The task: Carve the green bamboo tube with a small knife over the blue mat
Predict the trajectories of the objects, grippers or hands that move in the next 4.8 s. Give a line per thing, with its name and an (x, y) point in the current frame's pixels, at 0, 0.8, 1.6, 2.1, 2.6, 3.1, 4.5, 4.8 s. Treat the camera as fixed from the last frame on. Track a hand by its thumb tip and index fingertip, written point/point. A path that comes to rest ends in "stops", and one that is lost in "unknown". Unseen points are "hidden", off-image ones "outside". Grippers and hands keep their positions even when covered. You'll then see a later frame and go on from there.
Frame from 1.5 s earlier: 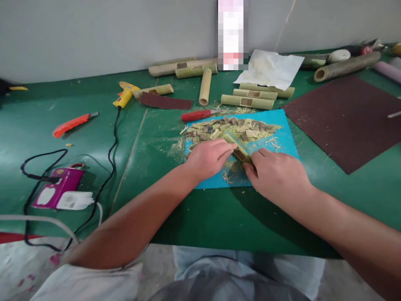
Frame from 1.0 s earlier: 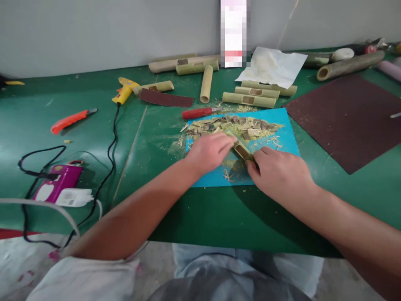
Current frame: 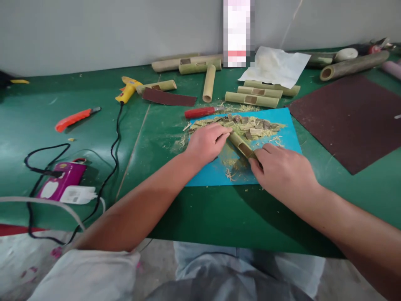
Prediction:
left hand: (233, 140)/(236, 138) (235, 143)/(240, 140) (234, 141)/(237, 139) (235, 142)/(238, 139) (233, 140)/(236, 138) (235, 141)/(238, 138) (239, 151)/(240, 149) (235, 146)/(237, 143)

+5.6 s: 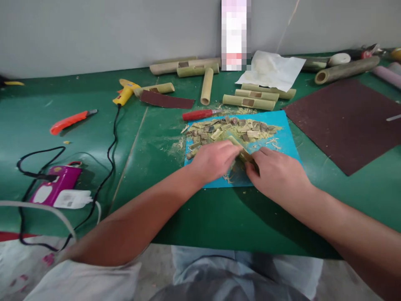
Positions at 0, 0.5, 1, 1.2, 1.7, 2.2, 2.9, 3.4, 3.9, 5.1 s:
green bamboo tube with a slot: (242, 152) (243, 152) (243, 153) (242, 152) (242, 151) (242, 151) (242, 153) (240, 150) (242, 142) (285, 96)
left hand: (235, 149)/(239, 146) (233, 145)/(236, 143) (229, 142)/(232, 138) (228, 140)/(232, 136) (241, 154)/(241, 153) (239, 151)/(239, 150) (235, 148)/(238, 146) (235, 150)/(238, 146) (223, 135)/(228, 132) (221, 140)/(226, 136)
right hand: (252, 162)/(256, 167) (253, 162)/(259, 166) (253, 164)/(258, 170) (250, 160)/(257, 165) (251, 164)/(256, 167) (251, 162)/(256, 166) (250, 162)/(255, 166) (251, 162)/(255, 165) (253, 154)/(255, 157) (278, 112)/(282, 111)

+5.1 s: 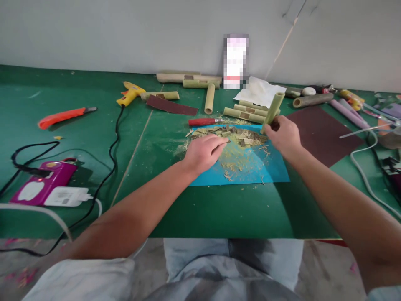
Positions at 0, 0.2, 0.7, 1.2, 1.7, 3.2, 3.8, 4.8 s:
green bamboo tube with a slot: (272, 114) (273, 114) (274, 112) (273, 113) (276, 115) (238, 156) stops
right hand: (267, 126)/(270, 125) (266, 127)/(269, 127) (266, 126)/(269, 126) (267, 126)/(269, 128) (268, 129)/(270, 130) (246, 163)/(251, 165) (244, 168)/(251, 167) (246, 167)/(254, 169)

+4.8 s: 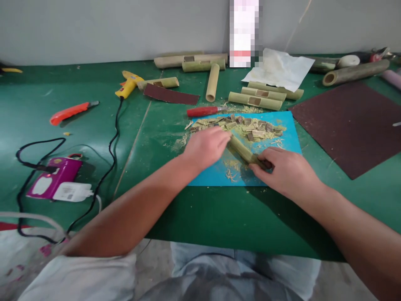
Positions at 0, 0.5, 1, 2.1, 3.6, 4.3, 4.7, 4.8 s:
left hand: (232, 143)/(235, 142) (230, 142)/(235, 141) (229, 139)/(232, 135) (228, 138)/(232, 137) (232, 141)/(232, 142) (235, 149)/(233, 152) stops

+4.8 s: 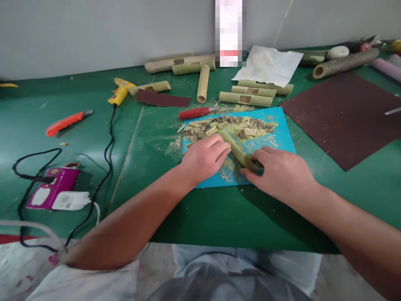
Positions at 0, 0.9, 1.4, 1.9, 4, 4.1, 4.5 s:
left hand: (228, 148)/(228, 150) (245, 164)/(244, 164) (243, 164)/(242, 164) (240, 161)/(238, 164) (240, 160)/(239, 164) (240, 160)/(238, 164) (240, 160)/(236, 164)

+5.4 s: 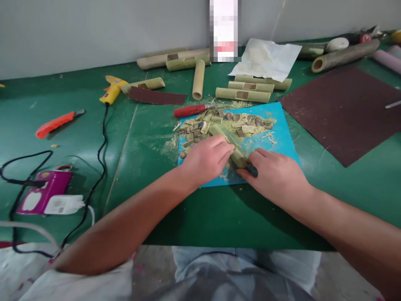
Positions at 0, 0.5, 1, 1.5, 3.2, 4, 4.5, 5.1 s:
small folded piece of sandpaper: (232, 147) hidden hidden hidden hidden hidden (226, 138) (228, 36)
left hand: (237, 157)/(233, 162) (239, 160)/(234, 165) (237, 158)/(233, 164) (237, 159)/(233, 166) (238, 162)/(234, 166) (238, 161)/(235, 163) (227, 133)/(225, 140) (230, 29)/(228, 36)

